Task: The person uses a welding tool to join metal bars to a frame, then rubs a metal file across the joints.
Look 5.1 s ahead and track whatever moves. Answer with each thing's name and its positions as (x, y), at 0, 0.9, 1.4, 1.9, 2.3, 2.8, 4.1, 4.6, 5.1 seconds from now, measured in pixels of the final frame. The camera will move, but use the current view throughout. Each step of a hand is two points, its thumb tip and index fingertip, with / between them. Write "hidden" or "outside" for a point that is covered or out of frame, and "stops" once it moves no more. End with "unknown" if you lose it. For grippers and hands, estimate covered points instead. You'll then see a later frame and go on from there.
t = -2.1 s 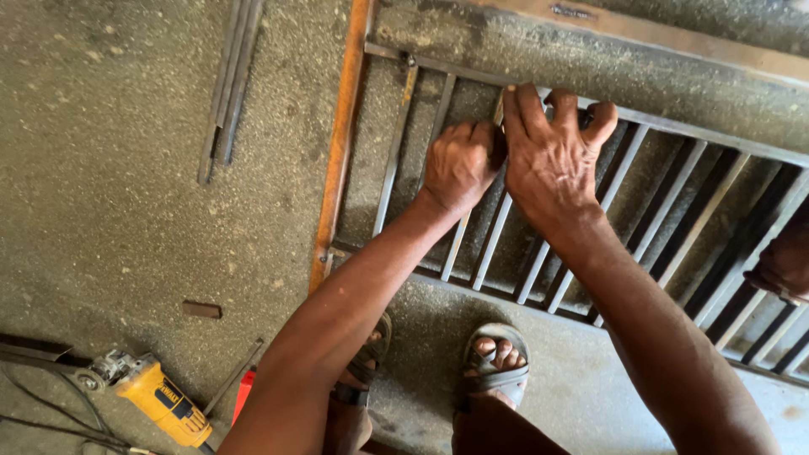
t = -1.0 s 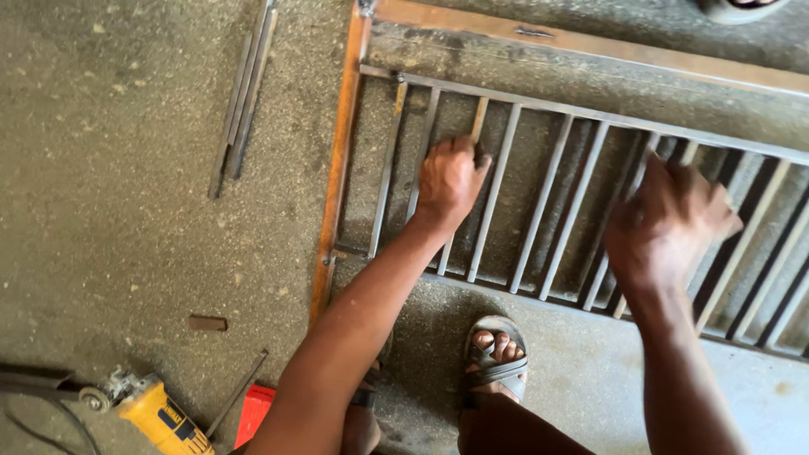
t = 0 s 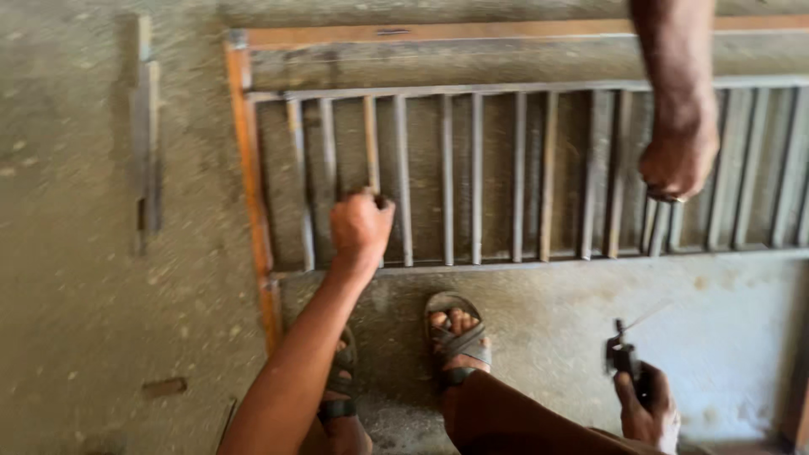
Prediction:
black welding electrode holder: (626, 363) (406, 134) (410, 138) (409, 138) (407, 137) (405, 138) (443, 154) (492, 245) (505, 275)
left hand: (389, 198)/(379, 199) (387, 193)/(380, 197) (390, 194)/(378, 199) (389, 197)/(378, 200) (382, 189)/(377, 198) (391, 196)/(378, 198) (386, 253)/(376, 250) (380, 256)/(380, 258) (380, 258)/(379, 259)
right hand: (624, 373)/(639, 366) (402, 177)/(423, 98) (404, 174)/(428, 96) (407, 177)/(433, 99) (406, 179)/(427, 100) (403, 179)/(424, 99) (424, 188)/(462, 113) (466, 275)/(504, 204) (477, 302)/(518, 242)

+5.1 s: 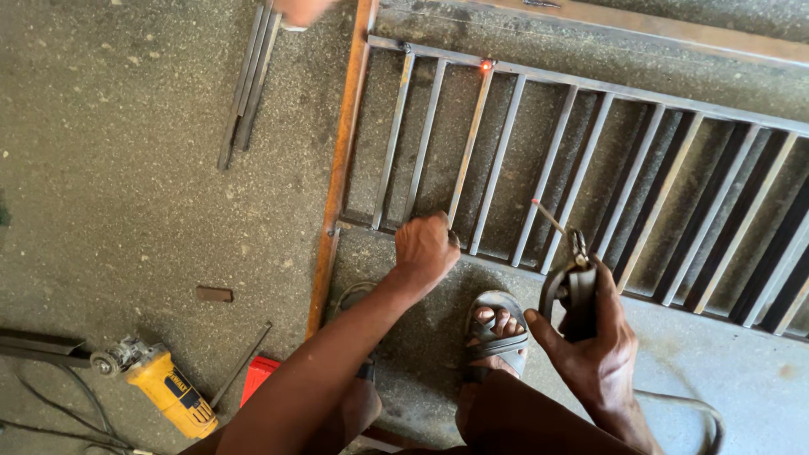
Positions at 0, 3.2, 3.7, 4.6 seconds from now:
black welding electrode holder: (578, 300) hidden (688, 427) (688, 427)
long dark metal file: (240, 365) (248, 345) (239, 320) (592, 419)
left hand: (442, 240)/(441, 241) (262, 358)/(248, 346) (249, 294)/(233, 284) (484, 179)/(478, 186)

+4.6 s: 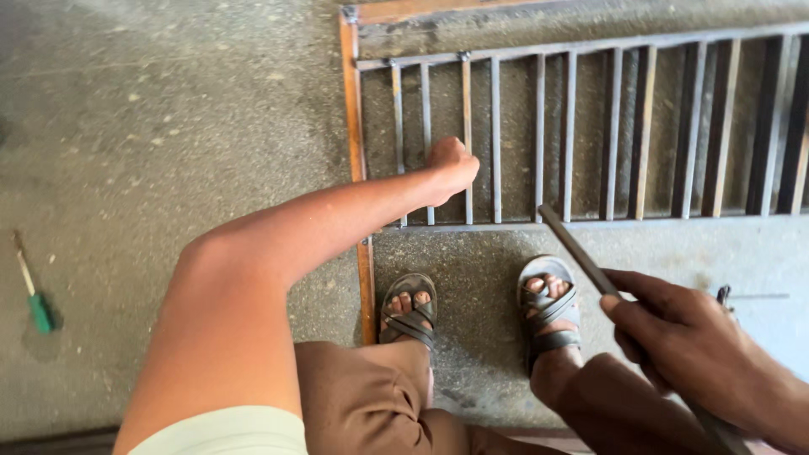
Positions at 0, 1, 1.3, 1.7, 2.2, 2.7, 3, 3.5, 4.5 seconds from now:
black welding electrode holder: (724, 306) (724, 306) (724, 306) (724, 306) (724, 306) (724, 306) (724, 306) (774, 314) (537, 244)
long dark metal file: (619, 307) (491, 268) (491, 268) (570, 291) (707, 394) (615, 321) (619, 309) stops
left hand: (468, 159)/(465, 166) (467, 164)/(461, 160) (465, 165)/(462, 160) (468, 173)/(465, 177) (475, 174)/(472, 182) (486, 154)/(482, 152) (491, 150)/(479, 149) (480, 159)/(474, 158) (476, 152)/(468, 151)
right hand: (607, 302)/(610, 287) (484, 267)/(487, 253) (481, 265)/(485, 250) (548, 300)/(550, 279) (691, 413)/(713, 393) (592, 341)/(631, 321) (649, 325)/(669, 315) (719, 321)/(740, 323) (506, 313)/(532, 250)

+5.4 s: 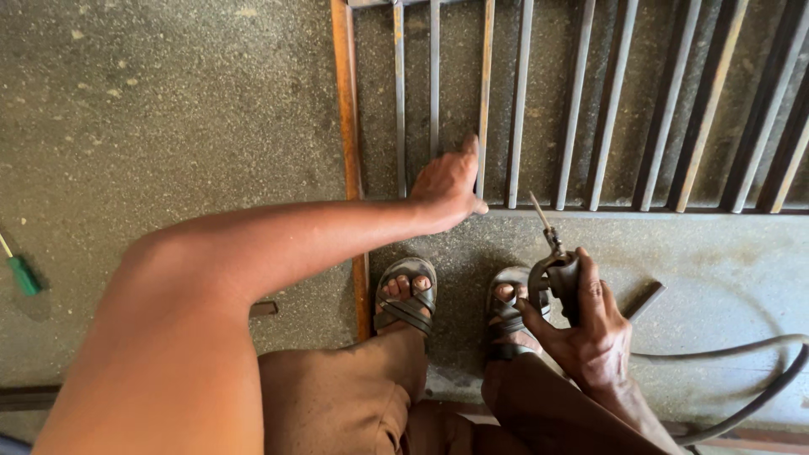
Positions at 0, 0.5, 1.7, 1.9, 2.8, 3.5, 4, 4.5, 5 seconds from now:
black welding electrode holder: (565, 284) (548, 286) (515, 284) (514, 284) (515, 284) (516, 287) (519, 293) (521, 296) (699, 316)
left hand: (479, 194)/(472, 148) (481, 169)/(467, 145) (465, 103)/(477, 109) (464, 103)/(477, 110) (463, 107)/(473, 111) (463, 108)/(474, 114) (483, 106)/(483, 104) (478, 116)/(479, 112) (471, 115)/(474, 113)
right hand: (528, 303)/(588, 251) (516, 309)/(567, 248) (496, 313)/(534, 248) (496, 314)/(534, 248) (499, 309)/(526, 253) (495, 316)/(530, 252) (499, 316)/(533, 256) (500, 316)/(540, 255) (664, 317)/(687, 329)

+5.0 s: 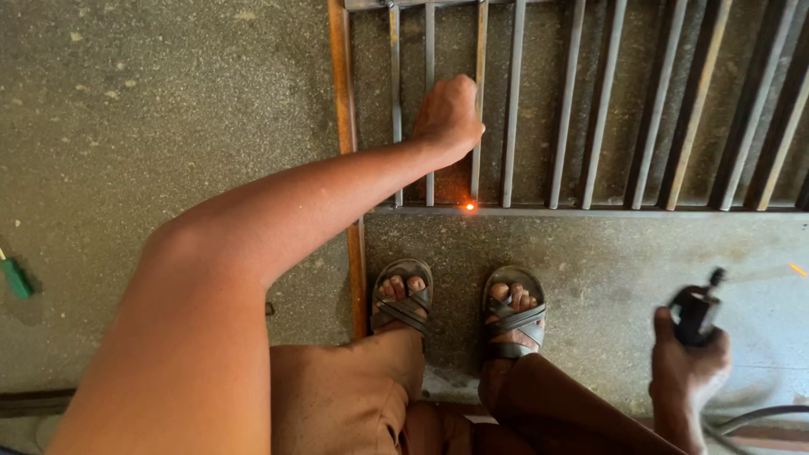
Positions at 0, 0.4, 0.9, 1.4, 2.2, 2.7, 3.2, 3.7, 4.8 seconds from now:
black welding electrode holder: (695, 317) (729, 331) (730, 321) (730, 321) (730, 321) (730, 321) (730, 321) (741, 308) (757, 161)
left hand: (468, 116)/(470, 114) (483, 123)/(471, 128) (520, 104)/(500, 110) (525, 67)/(511, 74) (526, 56)/(513, 62) (525, 56)/(515, 61) (527, 54)/(511, 67) stops
right hand: (661, 319)/(684, 331) (699, 348)/(727, 355) (655, 293)/(667, 296) (496, 184)/(520, 197) (497, 188)/(519, 197) (497, 190)/(520, 199) (530, 223)/(537, 209) (700, 311)/(709, 312) (758, 214)/(753, 209)

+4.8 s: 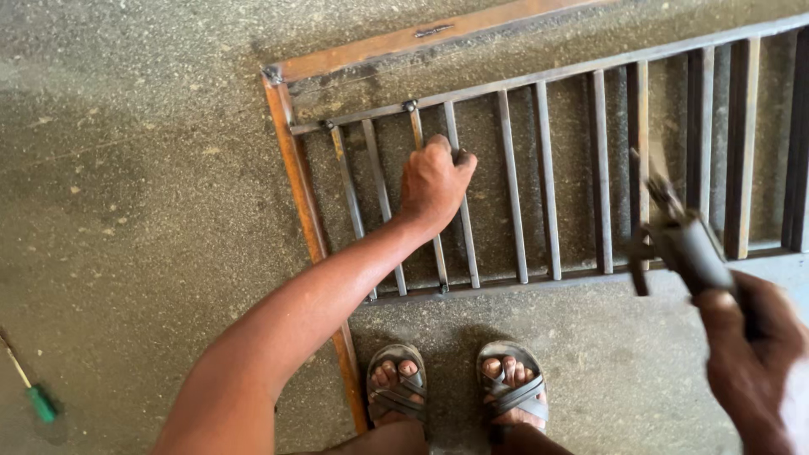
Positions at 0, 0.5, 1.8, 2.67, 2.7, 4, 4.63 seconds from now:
black welding electrode holder: (693, 257) (510, 174) (487, 176) (493, 176) (494, 176) (492, 173) (632, 238)
left hand: (468, 152)/(457, 166) (465, 155)/(455, 170) (439, 158)/(452, 172) (452, 158)/(455, 173) (451, 158)/(455, 173) (453, 164)/(459, 169) (470, 162)/(455, 169)
right hand: (717, 299)/(717, 287) (521, 207)/(548, 171) (496, 207)/(521, 166) (504, 208)/(526, 170) (504, 208)/(527, 169) (502, 206)/(520, 168) (620, 269)/(657, 253)

